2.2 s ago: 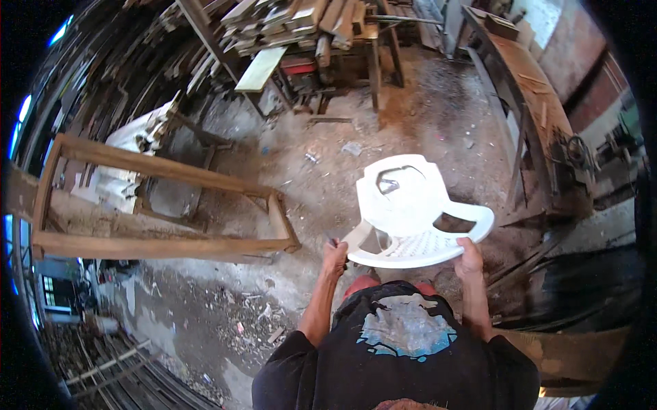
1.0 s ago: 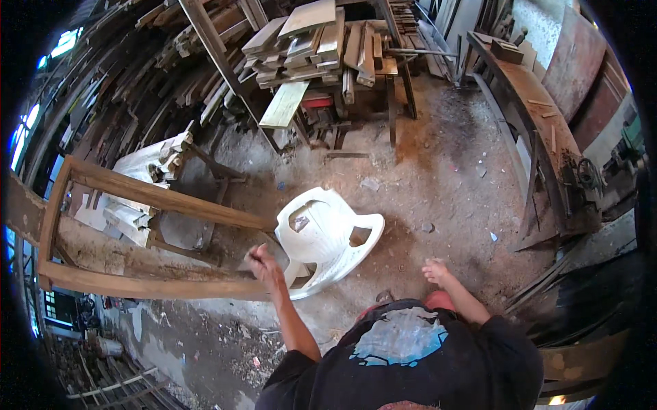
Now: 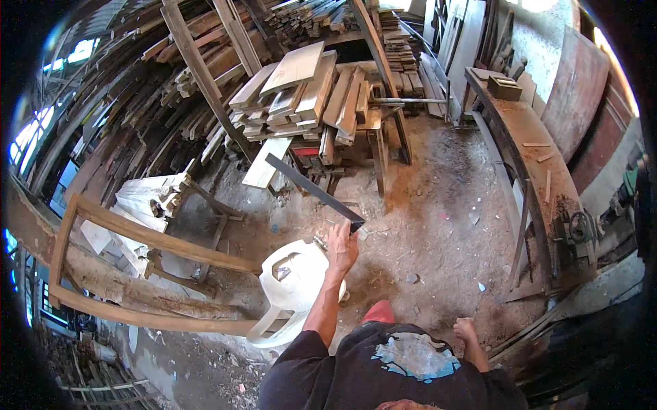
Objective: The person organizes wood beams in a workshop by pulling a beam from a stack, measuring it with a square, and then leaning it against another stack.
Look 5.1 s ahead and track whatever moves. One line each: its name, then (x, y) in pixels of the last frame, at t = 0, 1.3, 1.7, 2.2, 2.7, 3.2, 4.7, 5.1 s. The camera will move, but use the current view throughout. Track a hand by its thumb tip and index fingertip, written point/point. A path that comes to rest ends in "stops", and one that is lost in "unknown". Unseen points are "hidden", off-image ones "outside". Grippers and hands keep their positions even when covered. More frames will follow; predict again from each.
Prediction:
metal try square: (315, 192) (275, 104) (279, 101) (290, 109) (288, 100) hidden hidden hidden
left hand: (354, 234)/(350, 220) (310, 107)/(299, 100) (313, 110)/(299, 98) (308, 110)/(305, 106) (321, 115)/(316, 104) (429, 270)/(438, 273) outside outside
right hand: (457, 320)/(458, 323) (451, 294)/(450, 296) (451, 280)/(450, 282) (452, 297)/(450, 300) (446, 277)/(445, 284) (440, 273)/(436, 275) outside outside

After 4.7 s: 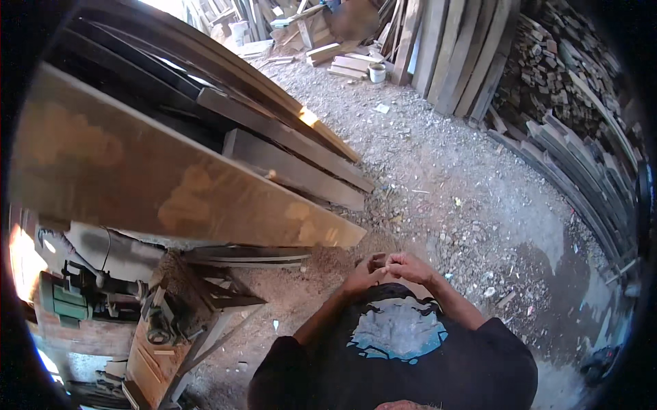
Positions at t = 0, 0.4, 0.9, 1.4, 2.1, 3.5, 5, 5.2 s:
wide wooden beam with notched end: (287, 139) (287, 139) (287, 139) (287, 139) (265, 141) (302, 123) (309, 96) (310, 91)
short thick wooden beam: (293, 172) (293, 172) (293, 172) (293, 172) (293, 172) (293, 172) (275, 175) (275, 176)
left hand: (385, 270)/(385, 255) (386, 226)/(380, 204) (353, 163)/(342, 164) (275, 131)/(255, 145) (276, 137)/(254, 151) (334, 123)/(313, 137) (256, 159)/(240, 178) (256, 161)/(243, 177)
right hand: (386, 269)/(389, 273) (386, 224)/(391, 226) (415, 183)/(420, 189) (395, 157)/(399, 162) (345, 119)/(346, 119) (326, 101)/(320, 110) (329, 84)/(323, 84) (332, 87)/(330, 89)

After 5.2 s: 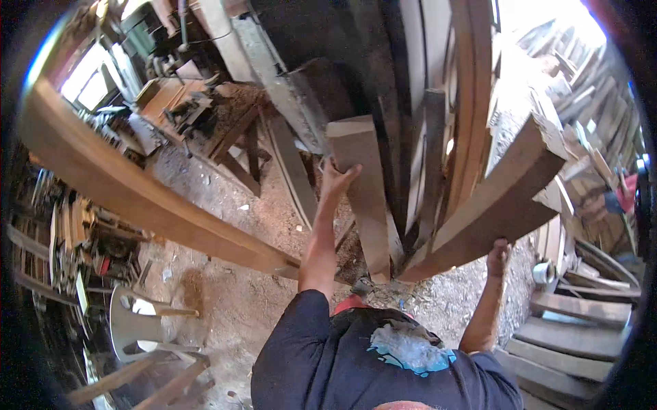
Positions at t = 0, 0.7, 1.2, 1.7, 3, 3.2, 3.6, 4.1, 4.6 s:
wide wooden beam with notched end: (493, 210) (497, 209) (519, 233) (530, 278) (530, 254) (535, 262) (529, 306) (525, 330) (527, 327)
short thick wooden beam: (364, 190) (377, 229) (361, 231) (361, 208) (361, 191) (390, 201) stops
narrow dark wooden plank: (431, 164) (431, 164) (431, 164) (431, 164) (431, 164) (431, 164) (455, 178) (461, 182) (447, 196)
left hand: (363, 166)/(344, 153) (375, 251)/(366, 219) (363, 250)/(358, 233) (354, 209)/(340, 190) (347, 179)/(332, 164) (372, 167)/(352, 145) (444, 111)/(451, 89) (441, 119)/(444, 102) (392, 181)/(393, 159)
right hand: (496, 246)/(498, 239) (494, 243)/(498, 232) (515, 268)/(509, 248) (512, 299)/(508, 278) (524, 290)/(525, 262) (522, 295)/(528, 268) (510, 324)/(521, 299) (520, 324)/(528, 302) (523, 315)/(528, 293)

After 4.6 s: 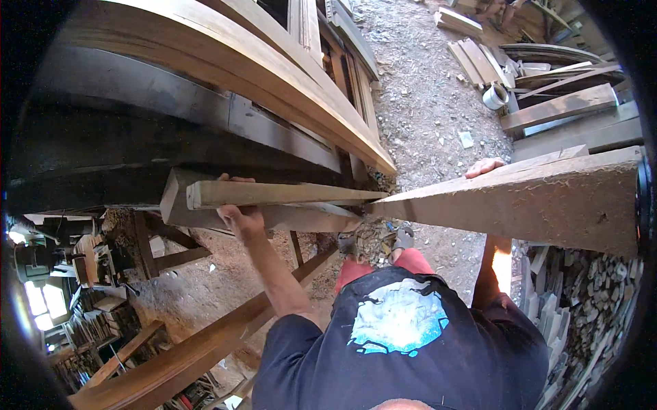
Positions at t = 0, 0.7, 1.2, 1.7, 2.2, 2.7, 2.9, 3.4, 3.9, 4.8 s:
wide wooden beam with notched end: (513, 201) (498, 134) (478, 115) (472, 113) (475, 117) (463, 113) (473, 109) (431, 99) (167, 176) (146, 174)
narrow dark wooden plank: (277, 193) (195, 188) (159, 154) (229, 128) (253, 124) (237, 107) (245, 121) (245, 121) hidden hidden
left hand: (231, 216)/(227, 178) (51, 220)/(73, 160) unknown
right hand: (497, 202)/(489, 163) (493, 186)/(479, 150) (490, 163)/(464, 131) (478, 157)/(460, 135) (482, 157)/(463, 135) (488, 150)/(466, 122) (488, 149)/(465, 122) (444, 168)/(422, 139) (215, 195)/(215, 144) (104, 124)/(143, 104)

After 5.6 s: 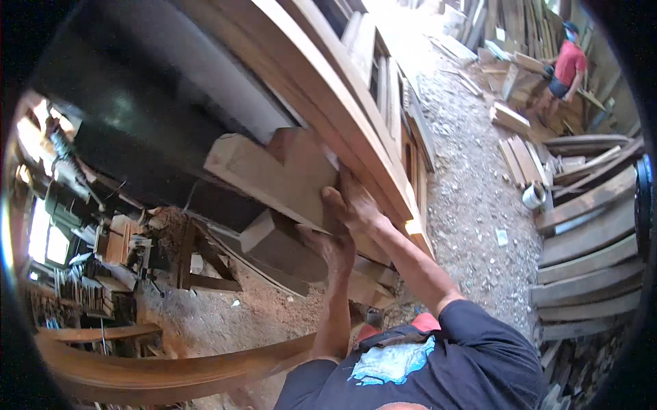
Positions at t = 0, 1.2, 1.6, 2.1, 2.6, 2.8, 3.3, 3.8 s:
wide wooden beam with notched end: (300, 195) (307, 154) stops
short thick wooden beam: (303, 256) (302, 261) (317, 265) (385, 254) (393, 259) (376, 270) (351, 297) (347, 286)
left hand: (345, 221)/(311, 212) (286, 250)/(269, 244) (320, 272)/(300, 252) (378, 290)/(355, 261) (393, 288)/(363, 269) (386, 299)/(356, 284) (374, 319)/(348, 308) (370, 316)/(343, 303)
right hand: (322, 198)/(340, 155) (317, 214)/(330, 188) (322, 260)/(328, 226) (401, 262)/(397, 242) (406, 269)/(395, 243) (398, 278)/(378, 237) (384, 304)/(351, 260) (390, 288)/(347, 250)

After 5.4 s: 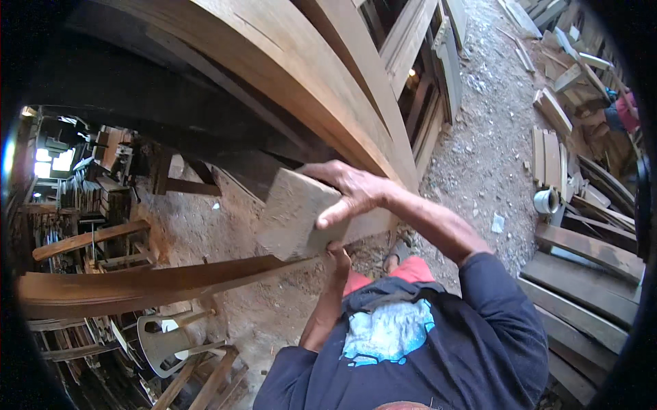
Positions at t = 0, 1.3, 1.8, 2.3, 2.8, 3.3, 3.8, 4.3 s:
short thick wooden beam: (318, 215) (332, 165) (332, 158) (341, 155) (324, 159) stops
left hand: (332, 244)/(326, 231) (340, 171)/(313, 164) (338, 168)/(310, 153) (346, 167)/(318, 153) (319, 150)/(296, 141) (245, 151)/(213, 156) (225, 137)/(204, 145) (201, 129)/(169, 140)
right hand: (321, 235)/(294, 184) (359, 139)/(375, 104) (296, 107)/(309, 66) (338, 104)/(359, 71) (335, 106)/(353, 68) (343, 106)/(368, 75) (340, 105)/(364, 77) (351, 105)/(374, 80)

